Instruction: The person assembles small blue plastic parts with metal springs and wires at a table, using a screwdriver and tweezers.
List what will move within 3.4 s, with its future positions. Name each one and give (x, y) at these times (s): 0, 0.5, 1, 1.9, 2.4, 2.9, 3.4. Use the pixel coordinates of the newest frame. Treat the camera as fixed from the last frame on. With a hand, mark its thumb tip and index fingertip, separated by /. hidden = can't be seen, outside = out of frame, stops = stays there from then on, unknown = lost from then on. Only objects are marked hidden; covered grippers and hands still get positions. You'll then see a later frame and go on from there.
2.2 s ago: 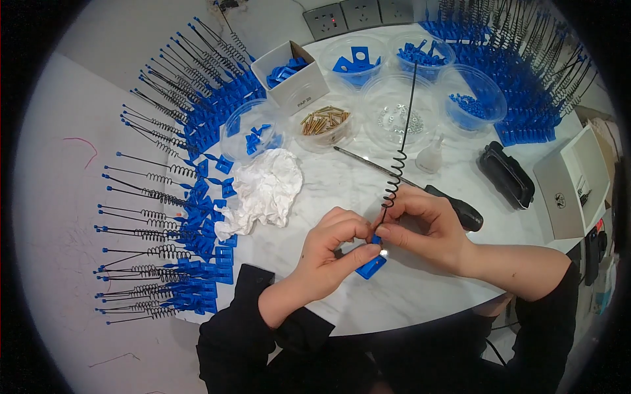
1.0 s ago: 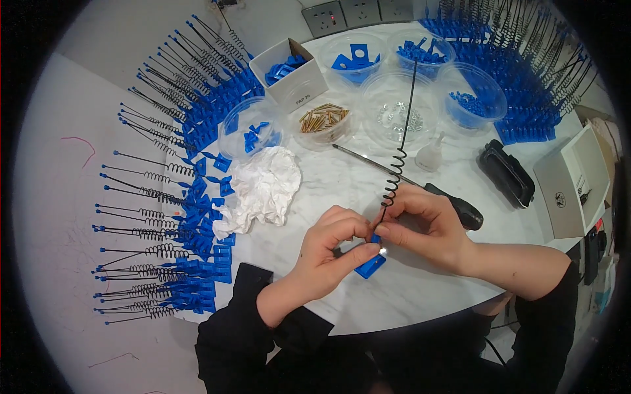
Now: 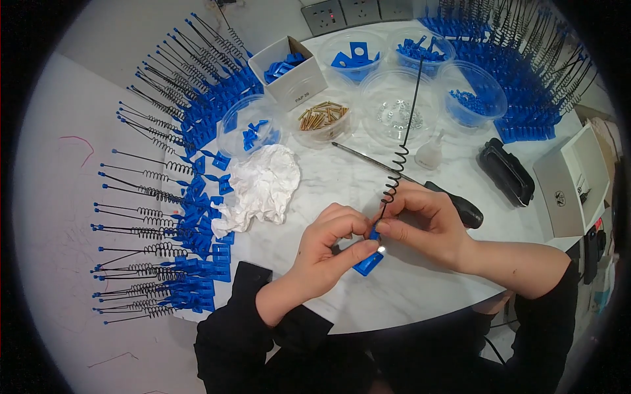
black coiled antenna with blue base: (385, 202) (385, 202) (374, 193) (368, 193) (395, 205) (393, 212) (393, 213)

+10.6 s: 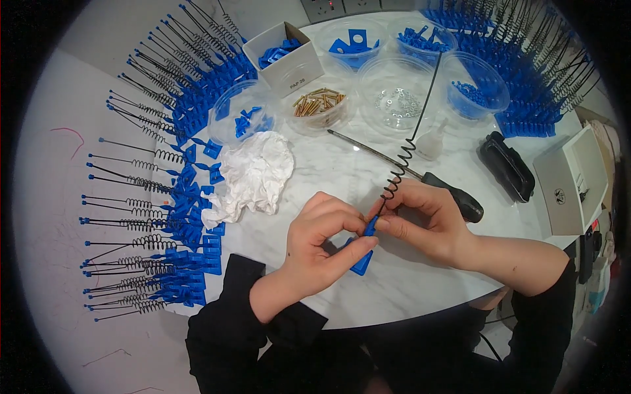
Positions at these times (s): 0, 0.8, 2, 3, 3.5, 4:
black coiled antenna with blue base: (385, 199) (371, 180) (203, 284) (166, 275) (165, 275) (154, 280)
left hand: (371, 242)/(362, 236) (363, 229)/(359, 222) (254, 258)/(245, 263) (207, 271)/(203, 275) (209, 272)/(198, 272) (203, 286)/(191, 286)
right hand: (382, 226)/(382, 220) (386, 219)/(376, 205) (399, 229)/(391, 228) (376, 229)/(366, 231) (374, 230)/(367, 228) (397, 230)/(397, 218)

